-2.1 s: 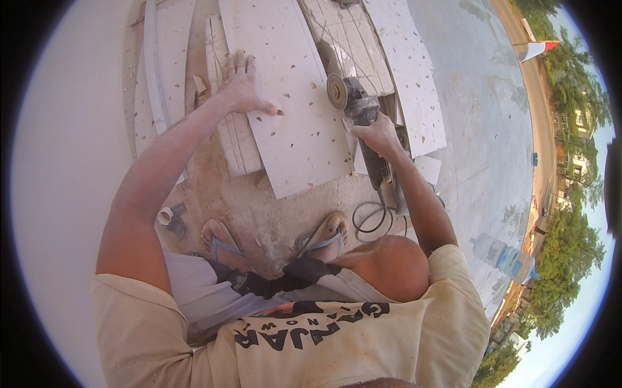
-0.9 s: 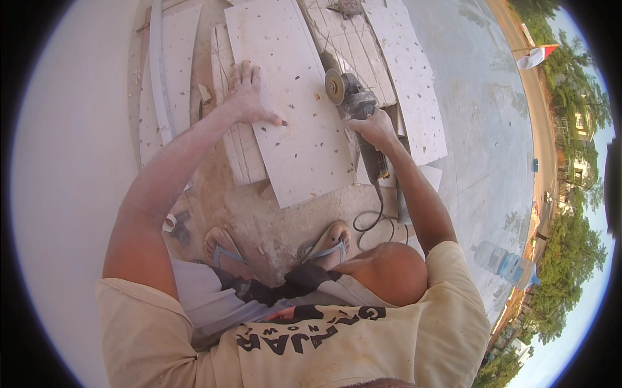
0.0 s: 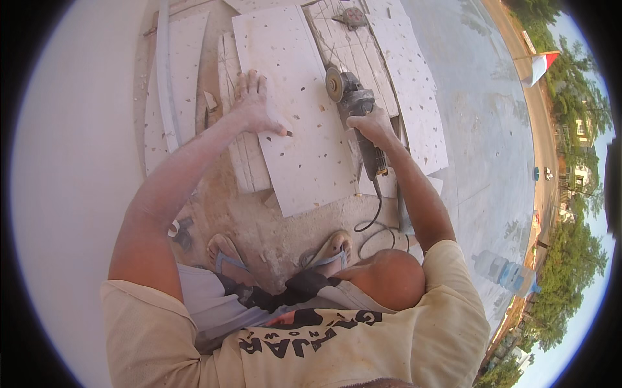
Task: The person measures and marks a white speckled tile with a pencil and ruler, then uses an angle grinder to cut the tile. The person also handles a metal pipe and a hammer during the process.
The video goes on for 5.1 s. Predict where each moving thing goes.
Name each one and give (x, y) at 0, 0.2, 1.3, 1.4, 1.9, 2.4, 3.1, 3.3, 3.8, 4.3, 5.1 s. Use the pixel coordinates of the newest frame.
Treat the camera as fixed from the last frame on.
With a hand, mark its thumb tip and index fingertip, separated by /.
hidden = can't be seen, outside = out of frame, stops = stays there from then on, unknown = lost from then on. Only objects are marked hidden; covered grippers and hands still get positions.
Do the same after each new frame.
black angle grinder: (361, 109) (360, 105) (354, 90) (353, 89) (351, 82) (348, 76) (346, 68) (345, 65) (342, 59) (340, 53) (338, 45)
right hand: (352, 121)/(359, 119) (352, 119)/(359, 117) (346, 102)/(354, 101) (345, 101)/(354, 100) (342, 95)/(352, 97) (341, 89)/(350, 89) (337, 79)/(347, 80) (336, 77)/(346, 78) (333, 70)/(344, 73) (332, 64)/(342, 67) (329, 56)/(338, 57)

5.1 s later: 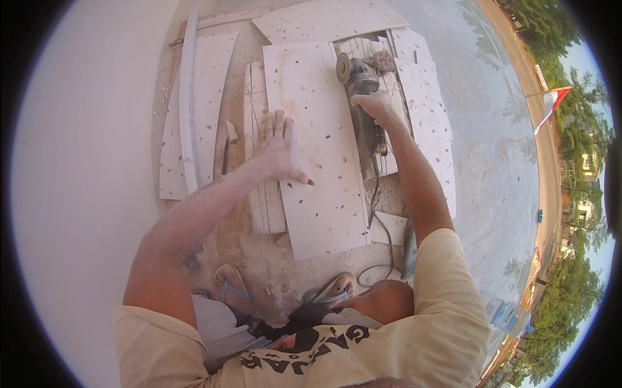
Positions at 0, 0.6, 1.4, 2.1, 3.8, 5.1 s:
black angle grinder: (364, 90) (363, 82) (360, 74) (358, 69) (355, 58) (412, 159)
right hand: (355, 101)/(363, 102) (353, 93)/(361, 94) (351, 84)/(361, 86) (349, 80)/(360, 84) (344, 68)/(356, 71) (399, 169)/(406, 164)

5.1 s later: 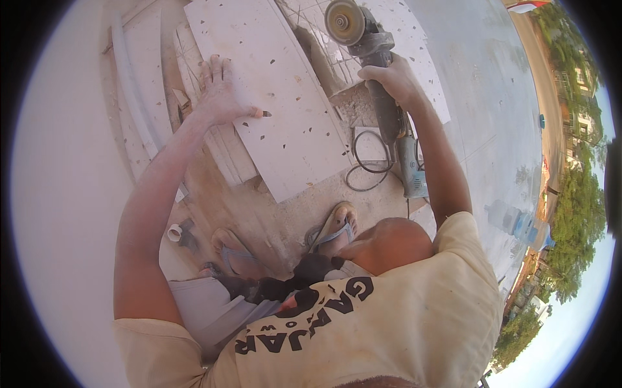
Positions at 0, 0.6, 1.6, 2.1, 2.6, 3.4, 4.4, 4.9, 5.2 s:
black angle grinder: (376, 60) (390, 174) (386, 182) (383, 173) (383, 184) (385, 192) (382, 184) (381, 177) (380, 177)
right hand: (363, 73)/(373, 68) (382, 188)/(390, 170) (380, 196)/(389, 178) (376, 188)/(385, 171) (379, 198)/(389, 182) (381, 206)/(390, 186) (376, 199)/(386, 180) (374, 193)/(384, 175) (374, 193)/(384, 175)

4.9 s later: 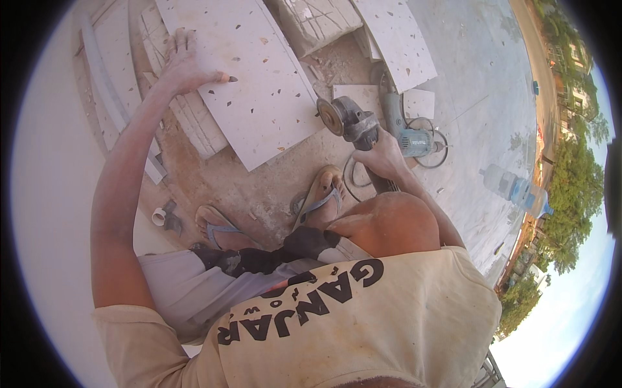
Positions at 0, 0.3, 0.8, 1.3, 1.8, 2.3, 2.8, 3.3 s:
black angle grinder: (364, 136) (363, 136) (365, 137) (363, 135) (361, 132) (358, 129) (357, 126) (356, 121)
right hand: (358, 154)/(368, 134) (358, 153)/(368, 134) (359, 155)/(370, 135) (356, 152)/(367, 133) (355, 149)/(366, 130) (352, 147)/(363, 126) (351, 145)/(363, 126) (349, 139)/(363, 120)

